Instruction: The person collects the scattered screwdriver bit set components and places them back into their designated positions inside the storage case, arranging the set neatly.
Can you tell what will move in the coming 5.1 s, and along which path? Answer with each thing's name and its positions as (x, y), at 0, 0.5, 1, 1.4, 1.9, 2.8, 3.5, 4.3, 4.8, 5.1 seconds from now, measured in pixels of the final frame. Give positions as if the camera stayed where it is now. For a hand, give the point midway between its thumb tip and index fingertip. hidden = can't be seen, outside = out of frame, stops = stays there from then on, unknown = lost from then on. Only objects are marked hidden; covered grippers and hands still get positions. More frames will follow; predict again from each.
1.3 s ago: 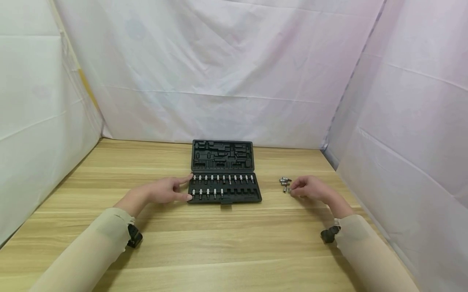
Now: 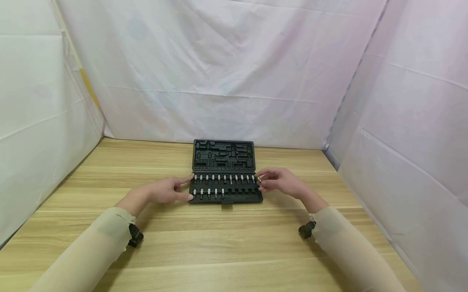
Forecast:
silver screwdriver bit socket: (259, 181) (243, 182) (234, 185) (231, 189) stops
right hand: (259, 181) (243, 183) (233, 186) (230, 190) (230, 192) (227, 189) (228, 190) (241, 183) (278, 172) (287, 175)

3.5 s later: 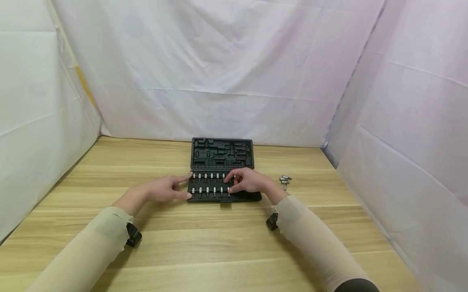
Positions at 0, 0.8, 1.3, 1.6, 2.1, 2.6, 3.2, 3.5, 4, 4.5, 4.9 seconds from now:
silver screwdriver bit socket: (288, 178) (288, 178) (288, 178) (288, 178) (288, 178) (289, 177) (280, 169) (269, 171) (256, 175) (248, 177) (243, 179)
right hand: (226, 188) (239, 181) (277, 171) (286, 173) (287, 179) (291, 179) (281, 170) (270, 172) (257, 175) (249, 178) (243, 182)

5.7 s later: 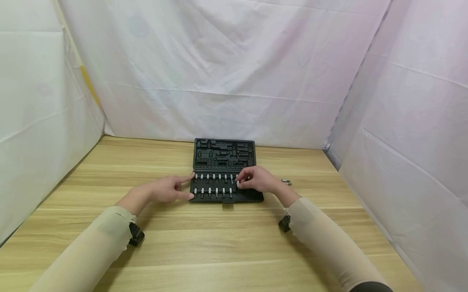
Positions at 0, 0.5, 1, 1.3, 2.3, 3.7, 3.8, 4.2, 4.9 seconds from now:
right hand: (238, 185) (238, 191) (238, 192) (237, 191) (234, 188) (234, 188) (234, 188) (244, 180) (283, 179)

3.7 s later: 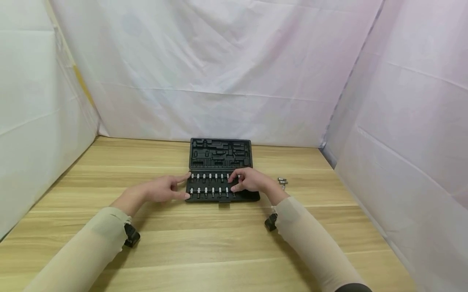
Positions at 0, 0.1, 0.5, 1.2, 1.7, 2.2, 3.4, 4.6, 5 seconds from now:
silver screwdriver bit socket: (283, 187) (283, 187) (283, 187) (283, 187) (283, 187) (282, 188) (263, 177) (242, 185) (240, 189)
right hand: (230, 187) (230, 187) (240, 179) (280, 178) (285, 189) (283, 190) (264, 176) (241, 187) (240, 189)

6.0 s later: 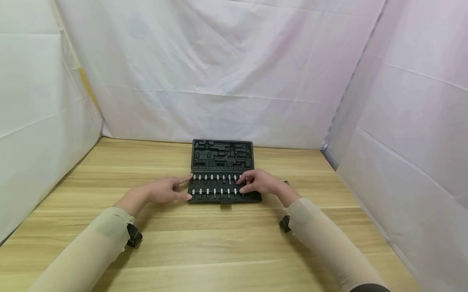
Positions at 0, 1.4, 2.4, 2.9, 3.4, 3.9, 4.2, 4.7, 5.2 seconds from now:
silver screwdriver bit socket: (287, 183) (287, 183) (287, 183) (287, 183) (284, 184) (286, 187) (277, 183) (263, 181) (256, 183)
right hand: (239, 188) (239, 188) (260, 174) (284, 178) (287, 186) (287, 190) (279, 185) (265, 181) (257, 183)

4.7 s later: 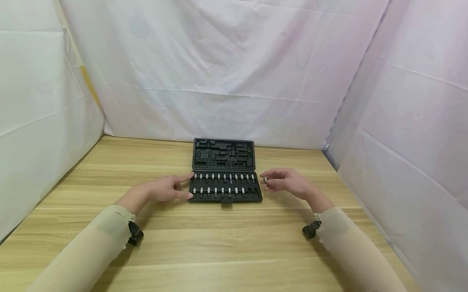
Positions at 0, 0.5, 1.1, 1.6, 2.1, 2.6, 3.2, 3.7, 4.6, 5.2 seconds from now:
silver screwdriver bit socket: (264, 180) (257, 182) (252, 188) (250, 191) stops
right hand: (266, 180) (258, 183) (252, 188) (250, 191) (247, 188) (246, 188) (247, 188) (249, 186) (284, 177) (282, 181)

